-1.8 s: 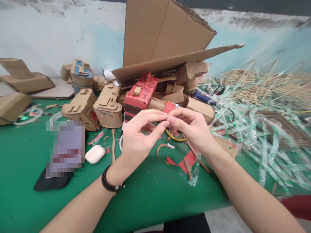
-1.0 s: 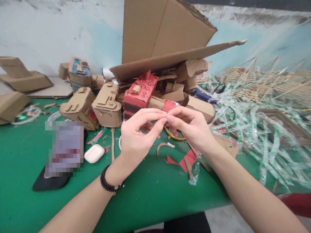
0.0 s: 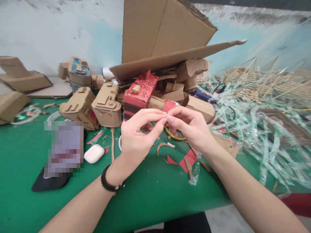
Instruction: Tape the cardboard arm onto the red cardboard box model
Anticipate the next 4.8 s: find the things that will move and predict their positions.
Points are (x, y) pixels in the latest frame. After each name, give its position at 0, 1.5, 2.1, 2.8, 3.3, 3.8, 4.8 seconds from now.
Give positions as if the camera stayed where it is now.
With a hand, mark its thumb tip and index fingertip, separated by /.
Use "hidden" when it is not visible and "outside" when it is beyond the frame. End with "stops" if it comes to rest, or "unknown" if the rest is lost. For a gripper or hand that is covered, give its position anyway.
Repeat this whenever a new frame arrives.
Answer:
small white piece of double-sided tape: hidden hidden (176, 107) hidden hidden (177, 115) (177, 119)
left hand: (167, 120)/(169, 118) (160, 121)/(170, 115) (161, 126)/(177, 110) (162, 129)/(181, 112) (166, 133)/(190, 116) (170, 125)/(178, 118) (175, 130)/(180, 118)
right hand: (164, 122)/(167, 121) (172, 116)/(171, 119) (176, 107)/(176, 114) (176, 110)/(179, 112) (184, 118)/(177, 118) (166, 125)/(173, 117) (181, 120)/(178, 122)

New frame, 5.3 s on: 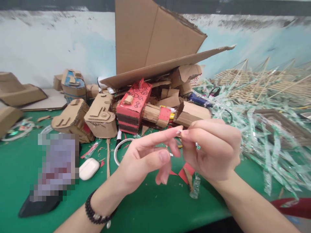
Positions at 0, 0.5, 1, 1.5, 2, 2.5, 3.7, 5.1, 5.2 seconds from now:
small white piece of double-sided tape: (179, 132) (185, 131) (180, 125) (176, 119) hidden hidden hidden (177, 120) (176, 120)
left hand: (170, 156)/(181, 132) (168, 158)/(186, 131) (166, 149)/(176, 119) (173, 155)/(177, 120) (173, 159)/(182, 124) (177, 163)/(184, 125) (174, 159)/(184, 126) (169, 146)/(174, 120) (170, 146)/(174, 120)
right hand: (178, 136)/(176, 144) (180, 134)/(180, 137) (176, 126)/(170, 116) (183, 124)/(182, 119) (184, 126)/(182, 128) (191, 124)/(184, 128) (187, 128)/(191, 136) (180, 119)/(182, 124) (181, 120)/(183, 124)

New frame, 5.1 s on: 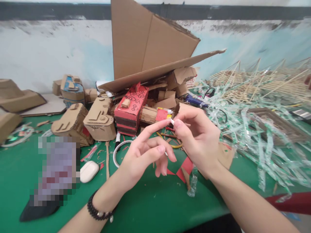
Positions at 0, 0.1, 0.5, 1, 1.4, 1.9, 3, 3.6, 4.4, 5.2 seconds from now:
small white piece of double-sided tape: (172, 122) (171, 121) (175, 120) (164, 150) (156, 173) stops
left hand: (165, 147)/(169, 121) (165, 146)/(169, 121) (163, 144)/(167, 119) (132, 119)/(138, 116) (138, 121)/(143, 120) (145, 125)/(158, 131) (143, 124)/(162, 120) (147, 127)/(165, 122) (158, 135)/(169, 123) (151, 128)/(163, 117)
right hand: (174, 121)/(176, 125) (175, 121)/(176, 125) (176, 120)/(180, 124) (150, 174)/(157, 173) (163, 172)/(166, 162) (168, 120)/(165, 122) (168, 124)/(165, 121) (169, 123)/(168, 123) (172, 125)/(173, 129) (172, 121)/(169, 118)

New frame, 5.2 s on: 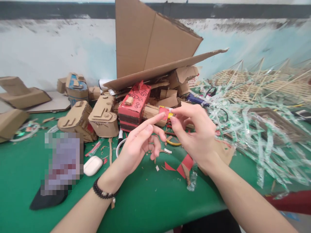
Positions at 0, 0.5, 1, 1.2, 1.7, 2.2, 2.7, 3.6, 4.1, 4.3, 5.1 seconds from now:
left hand: (153, 125)/(165, 114) (157, 129)/(168, 119) (161, 129)/(168, 120) (162, 130)/(168, 118) (160, 133)/(160, 111) (159, 134)/(159, 113) (161, 131)/(164, 118) (149, 122)/(149, 125) (153, 122)/(152, 126) (153, 122)/(153, 125) (139, 115)/(153, 124)
right hand: (174, 118)/(171, 115) (172, 118)/(169, 120) (170, 121)/(171, 125) (170, 120)/(172, 124) (172, 113)/(164, 120) (165, 123)/(158, 116) (174, 117)/(169, 111) (152, 149)/(149, 150) stops

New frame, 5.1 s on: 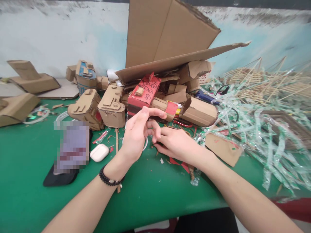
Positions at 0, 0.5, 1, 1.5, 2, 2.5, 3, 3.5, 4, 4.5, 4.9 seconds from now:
left hand: (152, 104)/(163, 116) (151, 103)/(177, 111) (150, 104)/(181, 115) (151, 105)/(181, 115) (150, 105)/(180, 115) (151, 106)/(178, 114) (161, 113)/(178, 115) (168, 121)/(179, 117) (163, 116)/(175, 113) (166, 122)/(177, 117) (160, 114)/(171, 113)
right hand: (155, 143)/(156, 143) (184, 112)/(182, 111) (181, 114)/(177, 113) (181, 113)/(179, 113) (187, 113)/(185, 111) (181, 117)/(179, 115) (188, 114)/(189, 112) (183, 116)/(183, 114) (186, 117)/(185, 114) (183, 117)/(181, 114) (185, 119)/(186, 114)

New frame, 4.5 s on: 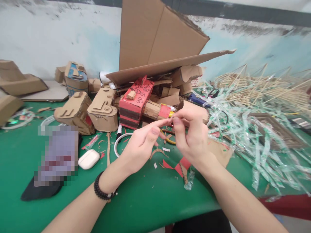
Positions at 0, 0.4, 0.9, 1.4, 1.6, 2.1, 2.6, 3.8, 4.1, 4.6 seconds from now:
left hand: (159, 126)/(170, 121) (152, 119)/(165, 117) (158, 125)/(170, 121) (155, 119)/(168, 118) (157, 121)/(169, 119) (152, 117)/(171, 121) (150, 114)/(169, 119) (140, 109)/(168, 112) (148, 112)/(172, 116) (155, 122)/(171, 115)
right hand: (175, 121)/(174, 118) (177, 123)/(177, 119) (175, 120)/(174, 118) (179, 122)/(180, 117) (180, 121)/(182, 117) (177, 122)/(175, 118) (182, 122)/(186, 115) (186, 118)/(187, 112) (185, 115)/(184, 114) (190, 105)/(190, 107)

